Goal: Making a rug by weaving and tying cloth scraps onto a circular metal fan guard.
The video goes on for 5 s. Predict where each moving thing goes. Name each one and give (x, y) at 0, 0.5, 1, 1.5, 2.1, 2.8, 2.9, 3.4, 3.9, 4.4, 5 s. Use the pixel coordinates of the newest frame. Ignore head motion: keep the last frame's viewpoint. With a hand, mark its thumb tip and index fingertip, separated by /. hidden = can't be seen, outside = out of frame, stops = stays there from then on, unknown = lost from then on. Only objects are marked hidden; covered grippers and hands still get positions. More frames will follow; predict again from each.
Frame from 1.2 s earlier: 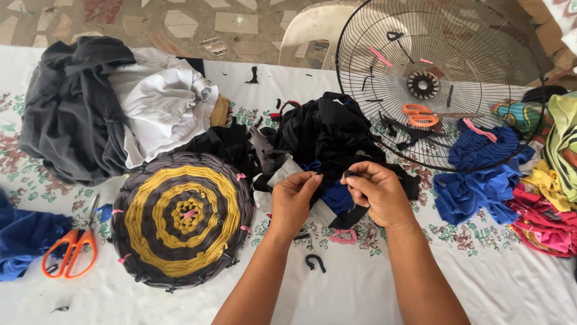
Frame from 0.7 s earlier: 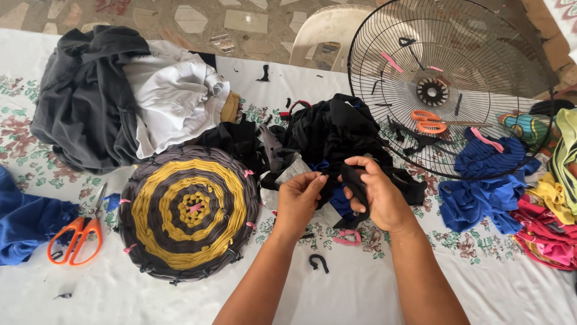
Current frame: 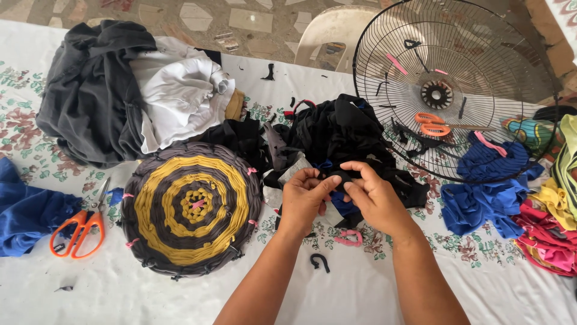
black cloth strip: (341, 181) (340, 182) (335, 184) (333, 184) (336, 185) (337, 183) (340, 180) (349, 186) (351, 193) (349, 180) (358, 174)
left hand: (334, 178)/(322, 175) (331, 184)/(326, 175) (326, 179)/(321, 174) (325, 178)/(320, 175) (328, 179)/(328, 180) (331, 182)/(331, 176) (336, 186)/(336, 178) (343, 188)/(346, 182) (343, 186)/(347, 186) (331, 163)/(334, 168) (326, 157)/(322, 147)
right hand: (347, 184)/(341, 166) (348, 179)/(347, 176) (341, 187)/(338, 179) (338, 188)/(338, 183) (344, 185)/(343, 183) (338, 184)/(338, 181) (340, 181)/(339, 180) (347, 187)/(344, 180) (354, 193)/(353, 186) (362, 183)/(361, 180) (385, 177)/(381, 174)

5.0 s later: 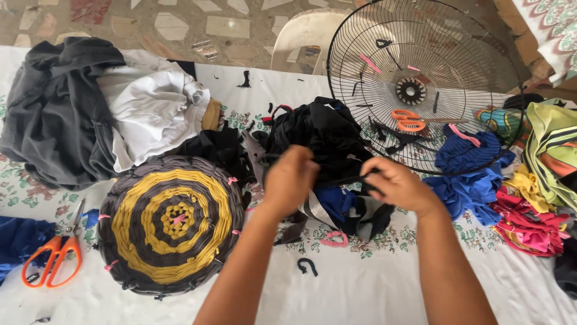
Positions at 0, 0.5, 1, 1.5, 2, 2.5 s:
black cloth strip: (343, 176) (334, 168) (344, 174) (341, 173) (337, 166) (337, 170)
left hand: (310, 161)/(305, 151) (307, 163)/(311, 155) (338, 173)/(338, 165) (334, 172)/(333, 167) (322, 170)/(323, 165) (331, 175)/(332, 167)
right hand: (369, 176)/(365, 174) (356, 173)/(352, 172) (349, 178)/(344, 170) (342, 176)/(350, 166) (358, 167)/(357, 167) (338, 172)/(343, 167)

